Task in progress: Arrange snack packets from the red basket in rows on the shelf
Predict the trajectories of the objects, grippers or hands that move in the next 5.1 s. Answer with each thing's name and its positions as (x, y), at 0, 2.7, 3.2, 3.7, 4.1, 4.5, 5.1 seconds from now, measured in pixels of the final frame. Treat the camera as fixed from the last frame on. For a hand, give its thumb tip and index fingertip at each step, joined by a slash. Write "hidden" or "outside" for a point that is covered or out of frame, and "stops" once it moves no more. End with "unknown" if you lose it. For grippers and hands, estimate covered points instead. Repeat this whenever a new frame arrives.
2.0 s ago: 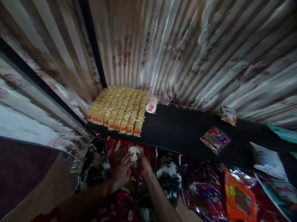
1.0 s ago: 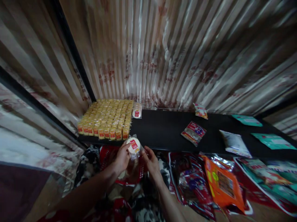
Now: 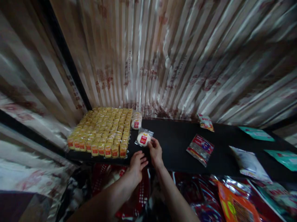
round white snack packet with red label: (144, 139) (136, 128) stops
round white snack packet with red label: hidden hidden hidden (125, 186) (133, 170) (141, 161) (140, 137)
right hand: (149, 141)/(150, 138) (114, 192)/(112, 193) unknown

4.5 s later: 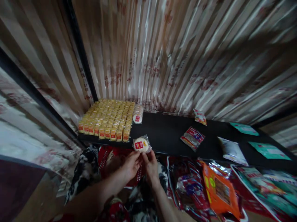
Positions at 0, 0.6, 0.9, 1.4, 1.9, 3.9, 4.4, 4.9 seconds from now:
round white snack packet with red label: (141, 145) (141, 125) (139, 121) stops
left hand: (140, 152)/(139, 151) (142, 133)/(142, 131) (142, 127)/(140, 124) stops
right hand: (143, 153)/(144, 147) (145, 126)/(144, 123) (143, 122)/(141, 120) (141, 121)/(142, 119) (141, 121)/(143, 120) (114, 164)/(112, 160) unknown

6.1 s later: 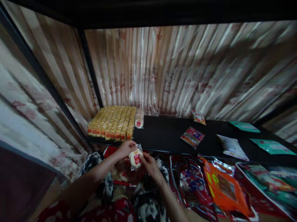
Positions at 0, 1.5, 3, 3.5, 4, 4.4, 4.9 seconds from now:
round white snack packet with red label: (136, 158) (140, 125) stops
round white snack packet with red label: hidden hidden hidden hidden (125, 165) (129, 162) (145, 141)
left hand: (137, 147)/(137, 147) (143, 130)/(142, 127) unknown
right hand: (139, 155)/(137, 155) (142, 126)/(143, 125) unknown

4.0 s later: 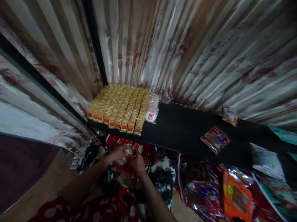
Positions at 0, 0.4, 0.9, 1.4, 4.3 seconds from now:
round white snack packet with red label: (128, 152) (133, 154) (156, 136) (152, 121) (150, 120)
left hand: (125, 152)/(129, 150) (134, 149)/(138, 148) (150, 146)/(156, 139) (153, 138)/(154, 127) (123, 151)/(126, 150)
right hand: (132, 155)/(131, 152) (140, 158)/(138, 154) (162, 142)/(160, 139) (158, 124)/(157, 123) (134, 152)/(134, 148)

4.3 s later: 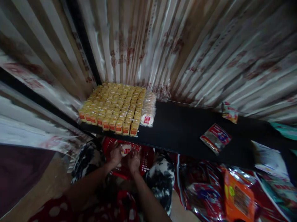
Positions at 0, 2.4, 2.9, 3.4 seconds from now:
round white snack packet with red label: (126, 150) (148, 122) stops
left hand: (120, 154)/(123, 152) (148, 139)/(149, 127) (147, 138)/(148, 128) (147, 135)/(148, 127)
right hand: (132, 154)/(132, 150) (150, 125)/(153, 122) (151, 128)/(155, 124) (151, 126)/(153, 121)

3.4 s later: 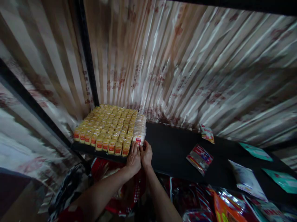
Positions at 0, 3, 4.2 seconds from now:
round white snack packet with red label: hidden (126, 187) (162, 144)
right hand: (141, 146)/(143, 141) (134, 191)/(132, 182) (165, 146)/(163, 146)

